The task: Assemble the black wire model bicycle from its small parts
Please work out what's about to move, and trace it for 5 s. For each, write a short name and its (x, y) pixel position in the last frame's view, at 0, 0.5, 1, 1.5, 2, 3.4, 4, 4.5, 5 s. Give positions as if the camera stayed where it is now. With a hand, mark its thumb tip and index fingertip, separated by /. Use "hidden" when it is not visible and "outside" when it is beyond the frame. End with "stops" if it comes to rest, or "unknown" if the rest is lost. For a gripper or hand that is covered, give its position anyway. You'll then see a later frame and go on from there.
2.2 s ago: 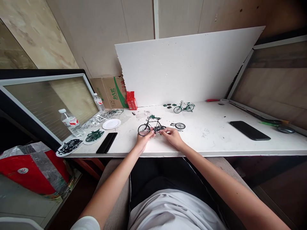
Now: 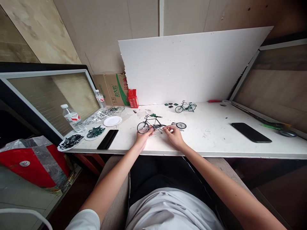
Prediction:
black wire model bicycle: (149, 125) (146, 124) (146, 124) (147, 124) (151, 127) (150, 129) (151, 130) (154, 130) (154, 130)
small thin screwdriver: (163, 132) (165, 131) (165, 131) (165, 131) hidden (164, 131) (170, 129) (163, 132) (163, 133)
left hand: (154, 129)/(151, 126) (151, 128)/(147, 127) (151, 128)/(148, 126) (151, 129)/(149, 127) (155, 133)/(153, 129) (155, 131)/(154, 130) (155, 134)/(153, 130) (155, 133)/(155, 131) (156, 134)/(155, 132)
right hand: (164, 127)/(163, 130) (182, 123)/(180, 120) (176, 126)/(176, 123) (168, 130)/(166, 127) (164, 129)/(161, 133) (164, 131)/(163, 131) (168, 129)/(168, 130) (166, 130)/(163, 130) (165, 130)/(163, 131)

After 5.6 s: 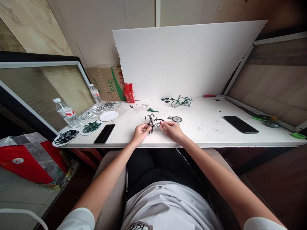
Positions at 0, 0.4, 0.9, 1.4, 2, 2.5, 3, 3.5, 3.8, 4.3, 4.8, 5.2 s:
right hand: (162, 123)/(160, 124) (162, 123)/(160, 124) (161, 123)/(160, 125) (160, 125)/(160, 125) (161, 124)/(159, 126) (159, 127)/(159, 124) (162, 123)/(158, 126) (159, 126)/(158, 125) (161, 124)/(158, 126) (159, 126)/(157, 126) (158, 128)/(157, 126) (158, 130)/(158, 126)

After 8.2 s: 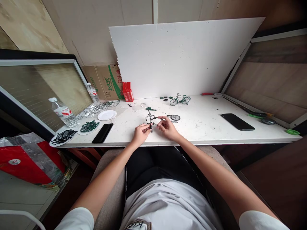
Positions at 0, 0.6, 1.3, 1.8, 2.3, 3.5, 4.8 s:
right hand: (157, 124)/(158, 118) (156, 128)/(157, 124) (158, 126)/(156, 122) (157, 128)/(159, 116) (158, 126)/(160, 115) (160, 129)/(157, 127) (159, 125)/(160, 123)

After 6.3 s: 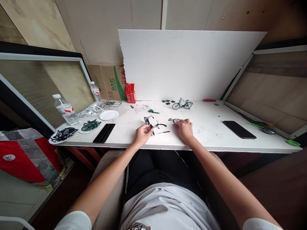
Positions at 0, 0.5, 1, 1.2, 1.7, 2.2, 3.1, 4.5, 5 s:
right hand: (176, 123)/(173, 126) (173, 122)/(168, 119) (161, 133)/(158, 131) (161, 133)/(157, 131) (161, 133)/(158, 132) (160, 135)/(155, 133) (162, 128)/(161, 125) (165, 125)/(165, 120) (165, 126)/(161, 122)

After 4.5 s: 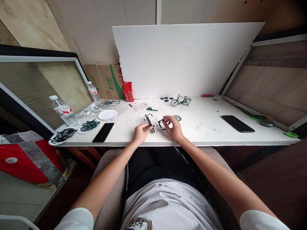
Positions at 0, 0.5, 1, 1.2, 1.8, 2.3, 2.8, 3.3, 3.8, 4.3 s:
black wire model bicycle: (150, 122) (150, 122) (147, 120) (145, 118) (151, 118) (148, 120) stops
curved black model fender: (160, 122) (158, 121) (158, 124) (163, 126) (159, 128) stops
left hand: (153, 126)/(152, 125) (153, 126)/(152, 124) (151, 122)/(149, 122) (148, 119)/(147, 119) (155, 122)/(154, 120) (153, 121)/(152, 120) stops
right hand: (164, 122)/(163, 117) (163, 123)/(159, 120) (163, 123)/(159, 120) (165, 120)/(162, 123) (156, 128)/(156, 129) stops

